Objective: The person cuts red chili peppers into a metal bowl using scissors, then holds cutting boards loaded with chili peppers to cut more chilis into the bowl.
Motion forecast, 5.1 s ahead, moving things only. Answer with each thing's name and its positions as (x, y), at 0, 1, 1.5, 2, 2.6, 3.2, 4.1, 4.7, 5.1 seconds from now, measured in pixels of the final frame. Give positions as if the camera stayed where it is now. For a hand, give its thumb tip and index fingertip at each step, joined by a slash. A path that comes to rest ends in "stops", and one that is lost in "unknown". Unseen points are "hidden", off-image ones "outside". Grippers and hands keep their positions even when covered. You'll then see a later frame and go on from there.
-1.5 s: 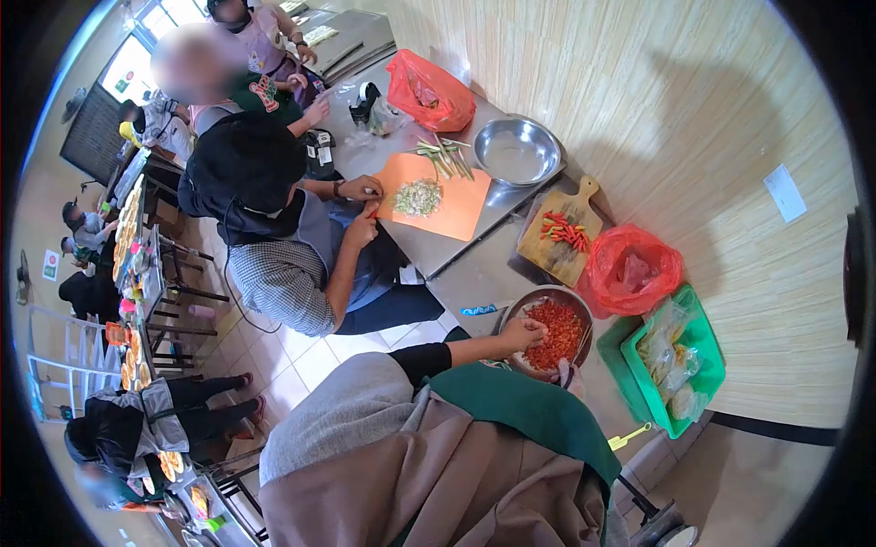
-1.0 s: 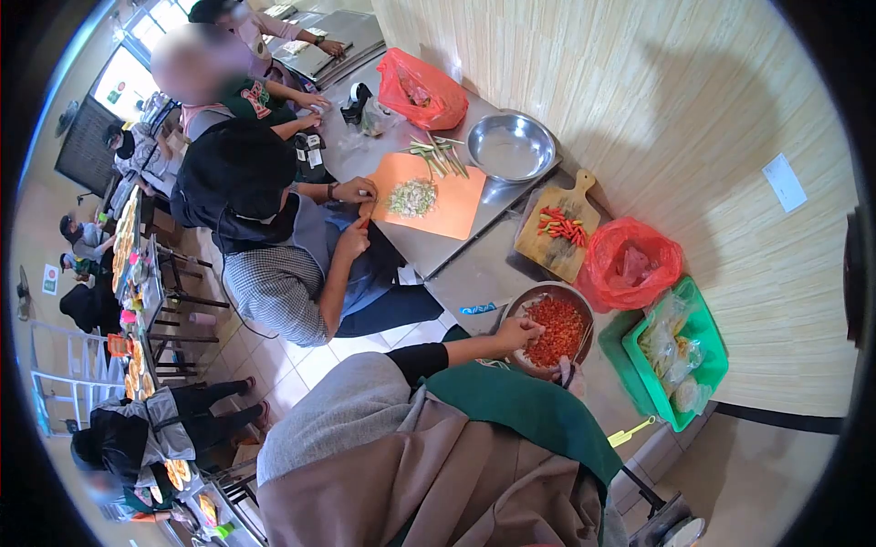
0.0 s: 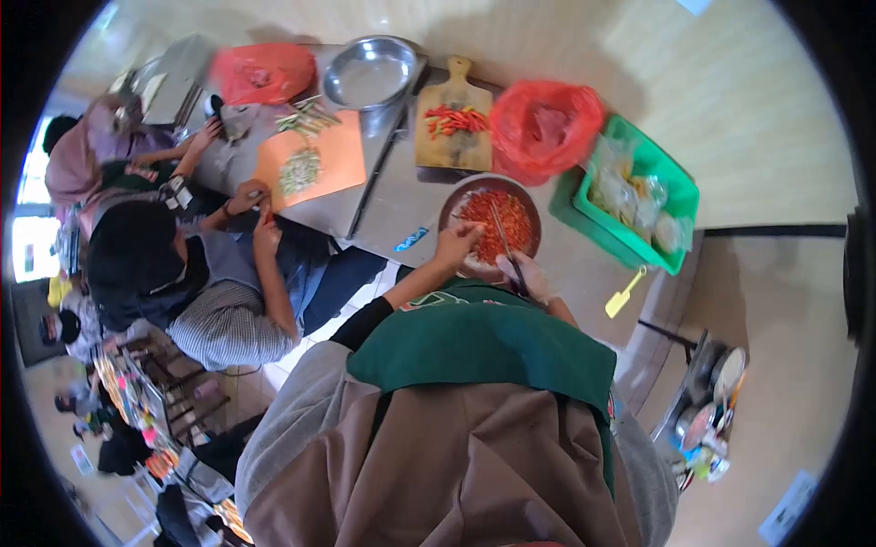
black-handled scissors: (509, 254) (500, 259) (496, 258) stops
right hand: (499, 259)/(503, 268) (491, 270)/(504, 271) (491, 268)/(503, 267) (486, 273)/(498, 268) stops

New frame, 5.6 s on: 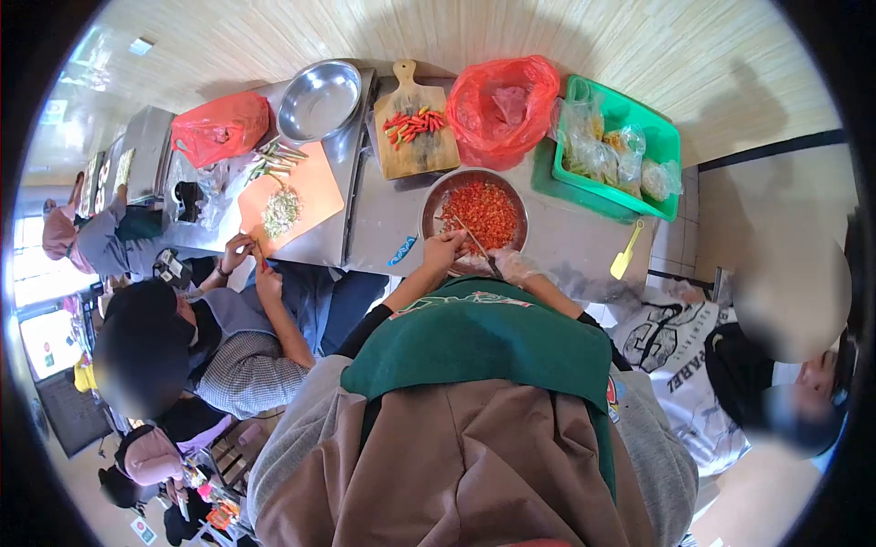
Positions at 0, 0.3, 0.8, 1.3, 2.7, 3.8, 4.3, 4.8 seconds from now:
black-handled scissors: (485, 253) (480, 251) (474, 253) (466, 255) (454, 250) (466, 257) (462, 263) (467, 265)
wooden cutting board with chilies: (415, 130) (415, 130) (415, 130) (415, 130) (415, 130) (459, 115) (408, 132) (402, 148)
small red chili pepper: (464, 234) (463, 228) (458, 230) (452, 236) (447, 225) hidden hidden hidden
left hand: (462, 231)/(466, 236) (462, 226)/(465, 231) (456, 228)/(460, 231) (452, 233)/(454, 236) (445, 226)/(447, 229) (451, 143)/(448, 138) (392, 161)/(391, 151) (378, 179)/(380, 169)
right hand: (478, 262)/(486, 258) (474, 260)/(481, 260) (475, 264)/(476, 261) (456, 266)/(466, 268) (445, 265)/(461, 267) (449, 271)/(462, 279) (447, 274)/(460, 280) (451, 278)/(468, 277)

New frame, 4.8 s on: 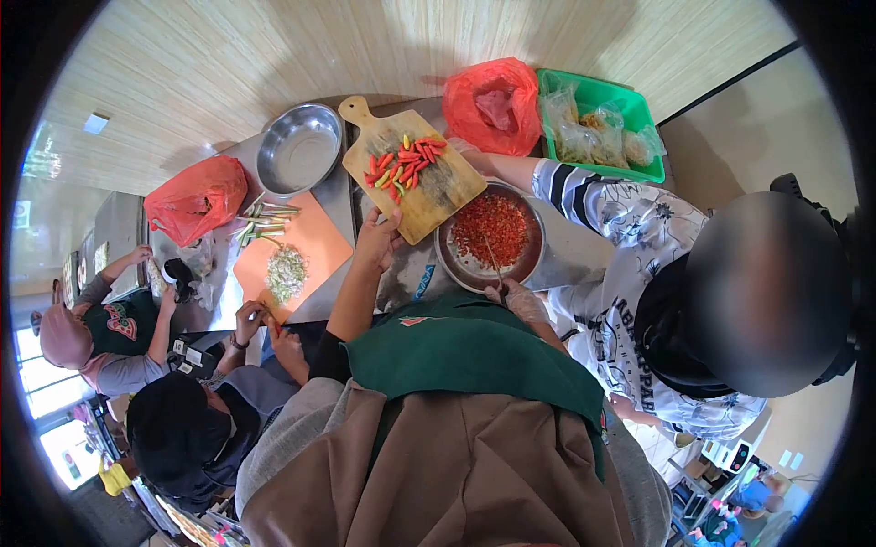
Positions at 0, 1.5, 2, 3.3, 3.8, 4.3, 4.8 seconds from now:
black-handled scissors: (498, 275) (509, 244) (514, 218) (495, 228) stops
wooden cutting board with chilies: (413, 174) (436, 232) (427, 205) (419, 204) stops
left hand: (397, 211)/(393, 201) (412, 259)/(410, 248) (400, 226)/(399, 215) (455, 207)/(451, 200) (476, 216)/(477, 219) stops
right hand: (489, 291)/(500, 287) (507, 249)/(516, 243) (502, 225)/(511, 225) (485, 232)/(497, 230) (484, 237)/(489, 246) (489, 233)/(493, 243) (494, 234)/(497, 240)

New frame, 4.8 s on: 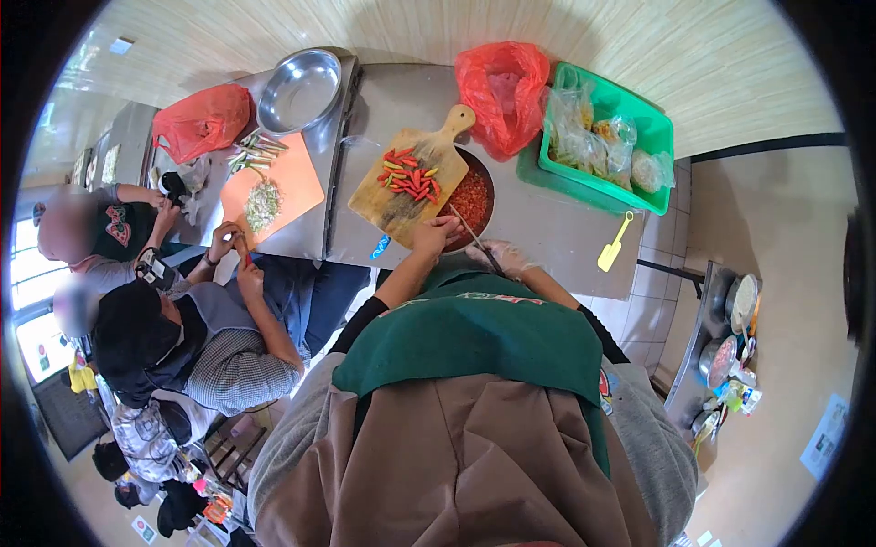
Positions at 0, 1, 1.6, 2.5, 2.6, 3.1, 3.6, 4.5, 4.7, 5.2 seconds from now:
left hand: (456, 219)/(456, 220) (460, 221)/(460, 222) (455, 223)/(455, 223) (454, 224)/(456, 225) (456, 225)/(456, 224) (456, 223)/(453, 220) (441, 191)/(429, 190) (463, 227)/(463, 227) stops
right hand: (469, 251)/(474, 254) (472, 254)/(479, 256) (469, 255)/(474, 258) (469, 265)/(473, 261) (468, 265)/(472, 262) (471, 265)/(474, 253) (481, 251)/(497, 252) (473, 263)/(481, 257) stops

